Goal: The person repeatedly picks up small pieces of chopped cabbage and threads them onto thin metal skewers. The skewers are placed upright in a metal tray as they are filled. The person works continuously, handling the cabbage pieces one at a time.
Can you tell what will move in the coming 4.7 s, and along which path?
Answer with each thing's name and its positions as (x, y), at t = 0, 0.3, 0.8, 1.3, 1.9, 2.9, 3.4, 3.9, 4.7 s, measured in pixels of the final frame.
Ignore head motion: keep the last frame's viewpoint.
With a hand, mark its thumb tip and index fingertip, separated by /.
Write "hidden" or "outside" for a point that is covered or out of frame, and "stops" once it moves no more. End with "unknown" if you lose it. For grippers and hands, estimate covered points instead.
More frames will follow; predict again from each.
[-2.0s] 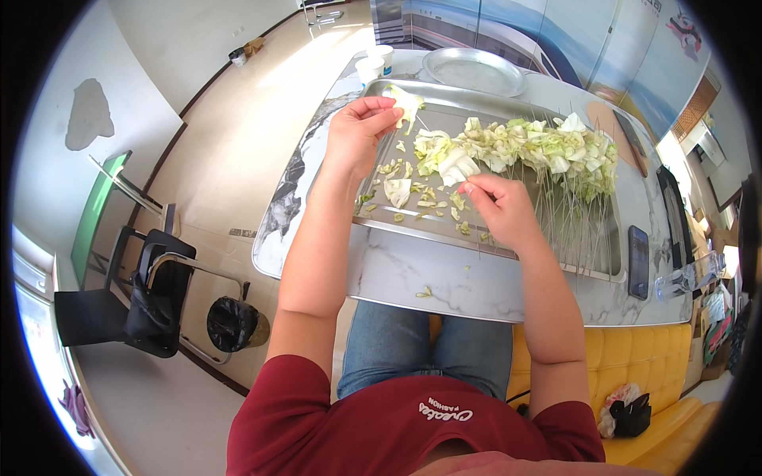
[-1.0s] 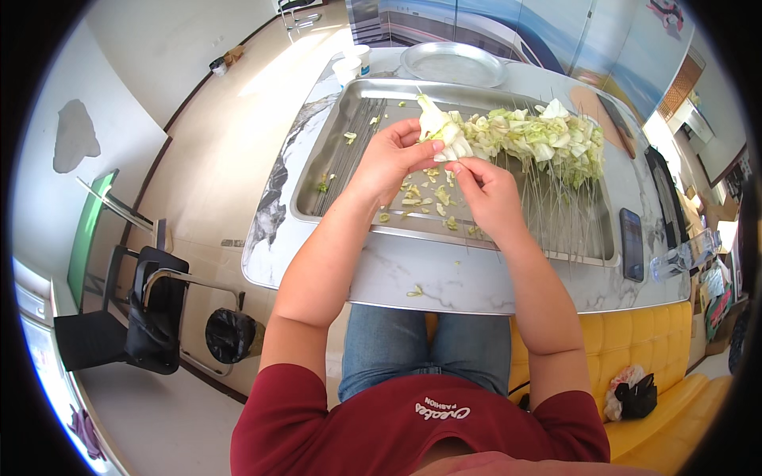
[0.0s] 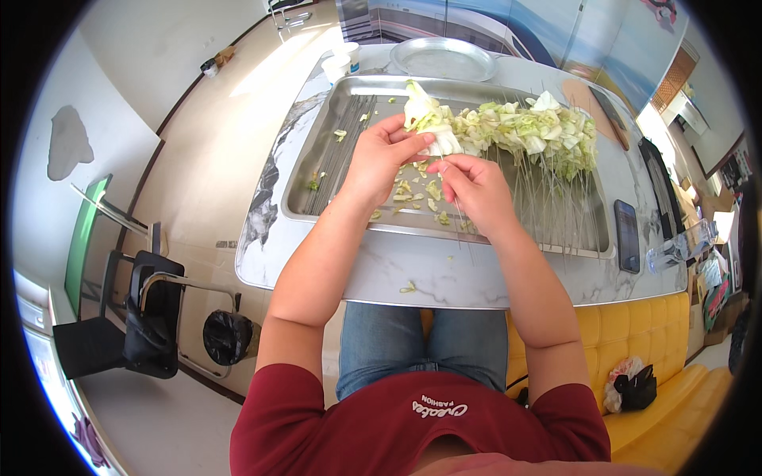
thin metal skewer: (441, 158) (442, 161) (471, 151) stops
thin metal skewer: hidden hidden hidden hidden hidden (450, 183) (470, 184) (444, 176) (437, 172)
pale yellow-green cabbage piece: (418, 102) (418, 102) (479, 107) (466, 118) (468, 119) hidden hidden hidden hidden
white cabbage piece: (373, 190) (373, 190) (373, 190) (373, 190) (373, 190) (373, 190) (377, 134) (367, 97) (370, 94)
left hand: (428, 135)/(426, 118) (429, 134)/(430, 130) (470, 140)/(464, 147) (461, 142)/(440, 152) (342, 153)/(341, 148) (394, 171)/(386, 167) (373, 133)/(368, 133) (358, 100)/(362, 94) (358, 102)/(359, 97)
right hand: (441, 168)/(431, 175) (444, 173)/(439, 181) (464, 160)/(464, 172) (467, 165)/(473, 163) (470, 156)/(472, 163) (475, 137)/(468, 137) (461, 159)/(451, 161) (441, 178)/(436, 185) (437, 180)/(431, 188)

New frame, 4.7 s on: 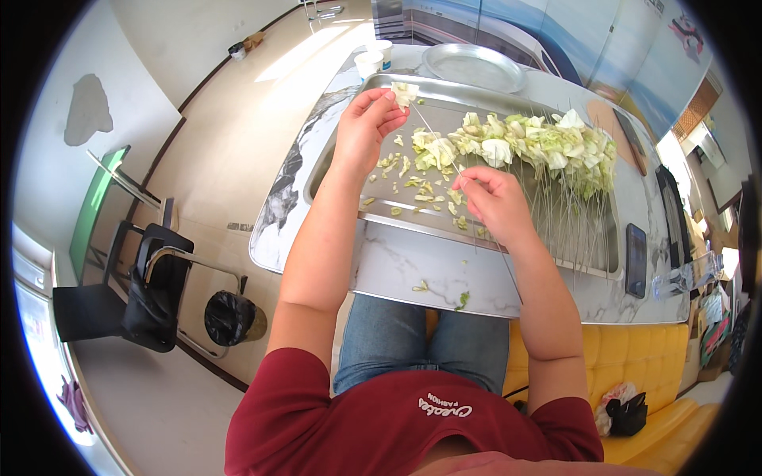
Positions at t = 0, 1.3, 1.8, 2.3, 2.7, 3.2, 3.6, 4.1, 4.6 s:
thin metal skewer: (462, 176) (464, 176) (484, 170) (490, 171) (492, 174) (492, 175) (495, 175) stops
white cabbage piece: (404, 93) (421, 101) (474, 134) (483, 133) (484, 132) (485, 133) (489, 132) stops
light green cabbage leaf: hidden hidden hidden hidden hidden hidden hidden (424, 142) (454, 151)
left hand: (391, 99)/(392, 94) (420, 116)/(412, 113) (437, 135)/(438, 128) (393, 163)/(404, 160) (382, 162)/(380, 157) (404, 169)/(406, 161) (411, 163)/(412, 159) (411, 127)/(410, 129) (436, 127)/(440, 133)
right hand: (461, 184)/(454, 191) (459, 180)/(450, 184) (478, 162)/(468, 162) (486, 160)/(475, 160) (486, 159)/(477, 160) (485, 160)/(475, 160) (490, 157)/(479, 161) (484, 156)/(476, 160) (474, 163)/(474, 160)

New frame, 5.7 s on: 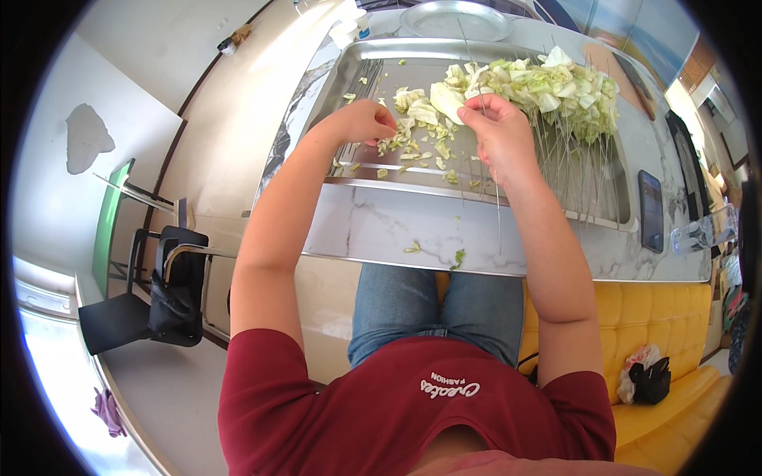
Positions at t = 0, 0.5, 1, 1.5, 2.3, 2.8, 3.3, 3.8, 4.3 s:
thin metal skewer: (486, 126) (485, 126) (477, 126) (488, 115) (489, 119) (494, 122) (496, 124) (438, 129) (429, 138)
white cabbage piece: (475, 81) (474, 81) (462, 80) (480, 77) (486, 78) (493, 81) (495, 81) (416, 111) (410, 115)
light green cabbage leaf: (448, 102) (447, 103) (445, 109) (447, 113) (444, 100) (463, 99) (455, 99) (356, 61) (353, 62)
left hand: (394, 138)/(389, 133) (394, 140)/(389, 135) (432, 109)/(427, 100) (438, 107)/(434, 100) (431, 105)/(435, 87) (448, 113)/(452, 92) (446, 110)/(445, 91) (354, 69)/(351, 63) (350, 73)/(343, 63)
right hand: (461, 110)/(464, 113) (460, 112)/(464, 113) (454, 114)/(448, 104) (457, 113)/(450, 100) (456, 110)/(459, 99) (464, 106)/(467, 98) (464, 102)/(461, 103) (442, 135)/(428, 143) (435, 141)/(426, 159)

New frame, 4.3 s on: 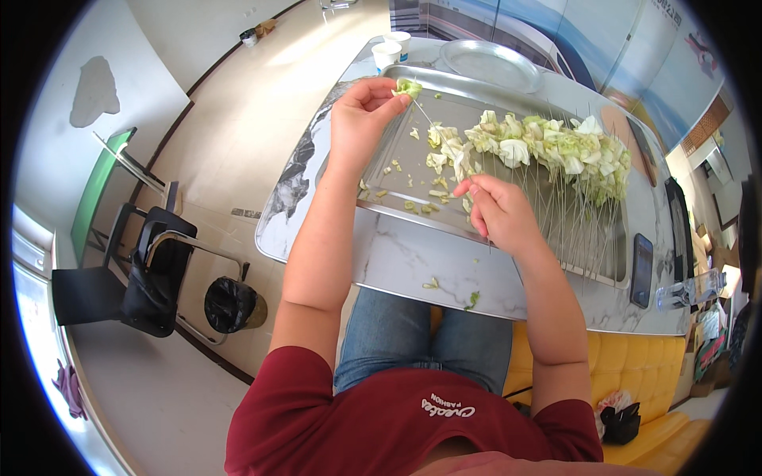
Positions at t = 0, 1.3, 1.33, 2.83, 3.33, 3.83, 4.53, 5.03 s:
thin metal skewer: (467, 181) (504, 167) (505, 169) (518, 167) (517, 168) (520, 167) (481, 176) (477, 179)
white cabbage piece: (454, 155) (494, 138) (496, 139) (513, 133) (512, 134) (515, 133) (469, 155) (466, 158)
light green cabbage leaf: (407, 88) (487, 118) (489, 118) (509, 110) (509, 111) (512, 110) (459, 138) (455, 141)
left hand: (402, 98)/(396, 86) (436, 123)/(434, 113) (429, 117)/(426, 112) (462, 163)/(463, 159) (465, 179)/(464, 174) (463, 190)/(461, 180) (420, 92)/(416, 84) (420, 97)/(417, 86)
right hand: (473, 186)/(459, 200) (503, 163)/(482, 174) (506, 162)/(485, 172) (518, 158)/(498, 161) (518, 157)/(498, 162) (518, 159)/(499, 159) (485, 180)/(471, 196) (481, 182)/(468, 198)

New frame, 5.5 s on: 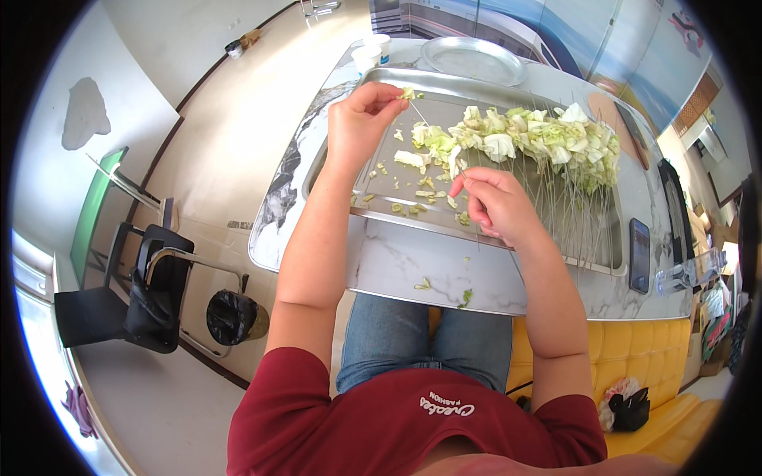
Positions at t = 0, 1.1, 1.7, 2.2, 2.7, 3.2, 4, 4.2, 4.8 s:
thin metal skewer: (464, 177) (512, 165) (515, 164) (510, 167) (511, 165) (509, 165) (509, 163) (510, 163) (502, 157)
white cabbage piece: (450, 156) (505, 130) (508, 125) (504, 128) stops
light green cabbage leaf: (438, 140) (502, 110) (504, 103) stops
small bunch of cabbage bits: (410, 94) (500, 94) (503, 88) (498, 91) stops
left hand: (397, 105)/(395, 98) (406, 124)/(405, 124) (455, 157)/(452, 154) (420, 160)/(410, 156) (436, 172)/(431, 168) (437, 175)/(438, 170) (391, 139)/(391, 134) (396, 134)/(391, 127) (464, 138)/(462, 130)
right hand: (468, 182)/(456, 198) (510, 154)/(493, 159) (512, 151)/(497, 158) (508, 152)/(491, 160) (508, 151)/(493, 158) (505, 152)/(491, 159) (508, 152)/(493, 161) (508, 151)/(493, 162) (489, 151)/(480, 143)

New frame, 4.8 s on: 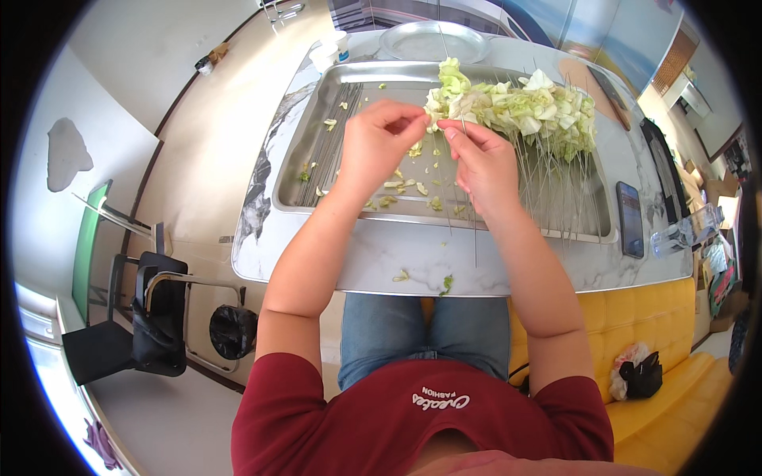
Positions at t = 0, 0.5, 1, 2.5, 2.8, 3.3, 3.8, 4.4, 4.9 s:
thin metal skewer: (464, 136) (461, 138) (456, 141) (419, 167) (420, 167) (420, 166) (422, 166) (426, 162) (433, 150)
white cabbage piece: (458, 105) (456, 109) (447, 111) (404, 148) (405, 147) (406, 148) (407, 148) (412, 140) (424, 126)
light green cabbage leaf: (454, 82) (449, 87) (440, 88) (390, 134) (391, 134) (392, 135) (393, 136) (398, 128) (411, 109)
small bunch of cabbage bits: (449, 67) (445, 72) (435, 74) (378, 122) (379, 121) (380, 123) (381, 123) (390, 117) (405, 99)
small bunch of cabbage bits: (432, 123) (438, 131) (436, 132) (337, 87) (344, 89) (344, 90) (347, 92) (384, 110) (400, 91)
left hand: (423, 122)/(420, 115) (427, 139)/(426, 131) (430, 140)/(430, 131) (327, 93)/(326, 87) (335, 95)/(334, 89) (333, 97)/(332, 92) (339, 98)/(338, 93) (370, 117)/(375, 109) (395, 113)/(397, 101)
right hand: (450, 132)/(440, 125) (444, 137)/(440, 136) (444, 138)/(436, 132) (425, 175)/(408, 185) (427, 175)/(409, 184) (427, 174)/(411, 185) (429, 175)/(412, 185) (430, 165)/(414, 178) (435, 153)/(415, 161)

